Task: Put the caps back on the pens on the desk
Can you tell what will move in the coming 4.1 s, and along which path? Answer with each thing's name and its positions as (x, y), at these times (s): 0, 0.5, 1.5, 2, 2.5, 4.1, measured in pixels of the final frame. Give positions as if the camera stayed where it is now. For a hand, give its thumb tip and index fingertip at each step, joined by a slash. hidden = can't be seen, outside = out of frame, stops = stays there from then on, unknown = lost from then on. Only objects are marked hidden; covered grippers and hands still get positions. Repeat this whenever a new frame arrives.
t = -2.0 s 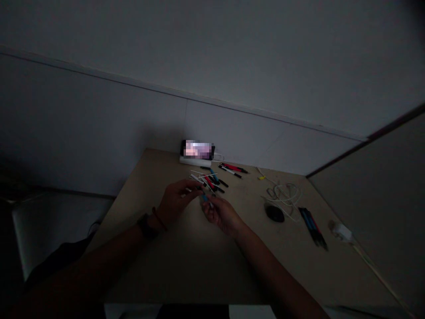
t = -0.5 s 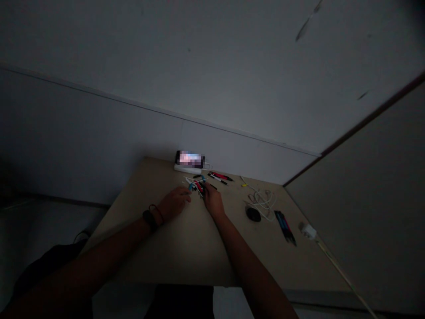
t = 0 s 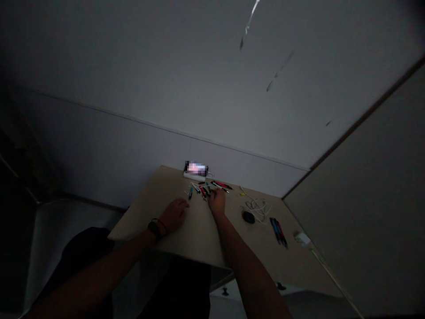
white pen with black ends: (220, 187) (220, 187) (228, 195) (227, 200) (202, 213) (189, 215)
left hand: (182, 213)/(189, 210) (178, 221)/(185, 217) (180, 221)/(184, 221) (180, 221)/(186, 217) (184, 221)/(187, 207) (183, 217)/(186, 214)
right hand: (214, 195)/(212, 191) (221, 195)/(224, 191) (229, 201)/(228, 197) (234, 206)/(233, 204) (216, 217)/(214, 214) (197, 214)/(192, 225)

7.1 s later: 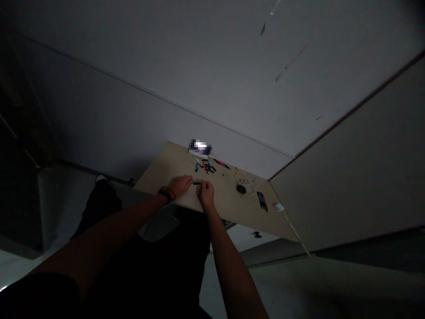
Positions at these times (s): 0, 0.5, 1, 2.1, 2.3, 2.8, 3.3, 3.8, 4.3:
white pen with black ends: (195, 183) (193, 181) (189, 179) (193, 175) (195, 173) (203, 167) stops
left hand: (194, 183)/(191, 184) (194, 184)/(192, 185) (192, 179)/(189, 183) (193, 176)/(193, 180) (196, 175)/(195, 174) (203, 167)/(201, 173) (204, 167)/(204, 167) stops

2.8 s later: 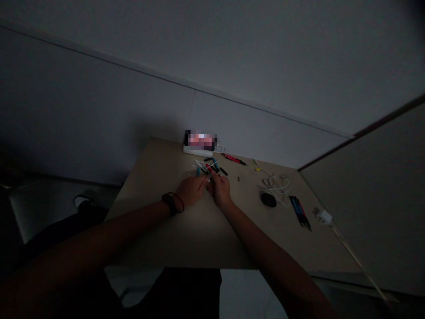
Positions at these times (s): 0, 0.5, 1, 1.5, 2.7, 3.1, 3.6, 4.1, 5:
left hand: (207, 180)/(205, 188) (208, 180)/(208, 180) (206, 180)/(205, 182) (206, 180)/(204, 179) (206, 182)/(203, 181) (206, 178)/(205, 184) (205, 181)/(203, 180) (204, 178)/(202, 186) (205, 177)/(203, 182)

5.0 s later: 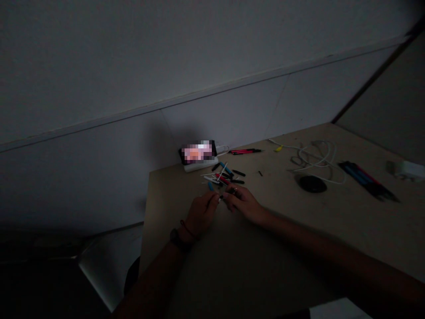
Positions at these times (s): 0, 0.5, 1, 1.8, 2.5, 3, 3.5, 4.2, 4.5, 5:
black pen cap: hidden (227, 191) (231, 186) (239, 178) (234, 185) (230, 188) (235, 175) (234, 198) (234, 198) (226, 200)
right hand: (222, 194)/(226, 199) (220, 195)/(223, 199) (226, 187)/(227, 191) (233, 179)/(232, 179) (225, 188)/(224, 190) (223, 192)/(223, 194) (232, 179)/(230, 174) (223, 199)/(216, 195) (223, 197)/(215, 196) (228, 190)/(220, 183)

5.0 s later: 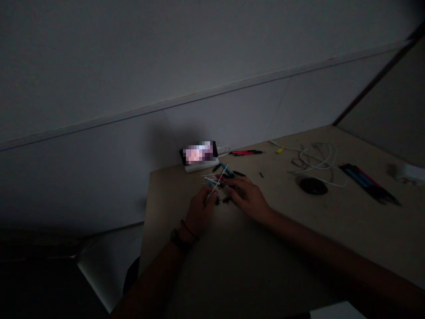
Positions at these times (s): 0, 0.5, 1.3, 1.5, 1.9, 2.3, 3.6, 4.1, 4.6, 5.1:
white pen with black ends: (213, 191) (216, 191) (216, 187) (216, 188) (213, 192) (214, 196) (226, 189) (237, 180) (232, 180) (225, 184)
left hand: (216, 194)/(217, 198) (217, 195)/(218, 202) (212, 192)/(216, 193) (214, 194)/(217, 194) (213, 193)/(210, 194) (213, 192)/(210, 196) (222, 201)/(222, 210) (213, 195)/(217, 192) (208, 193)/(214, 187) (204, 193)/(205, 180)
right hand: (228, 191)/(221, 184) (227, 197)/(217, 190) (230, 186)/(226, 172) (231, 186)/(227, 171) (224, 200)/(219, 194) (222, 204)/(220, 198) (233, 183)/(234, 176) (242, 179)/(242, 175) (240, 181)/(241, 174) (237, 184)/(236, 178)

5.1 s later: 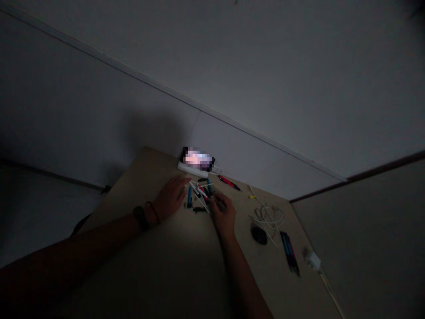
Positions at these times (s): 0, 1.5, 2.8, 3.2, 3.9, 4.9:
white pen with black ends: (203, 195) (200, 204) stops
red pen with black grip: (228, 183) (228, 184) (244, 198) (236, 196) (241, 195) (229, 197)
left hand: (185, 191)/(192, 182) (185, 194)/(190, 184) (186, 194)/(190, 184) (203, 231)/(213, 226) (217, 262)/(227, 245) (199, 229)/(212, 224)
right hand: (214, 200)/(215, 196) (230, 189)/(232, 187) (245, 201)/(244, 203) (240, 201)/(237, 202) (241, 195)/(238, 198) (230, 196)/(237, 187)

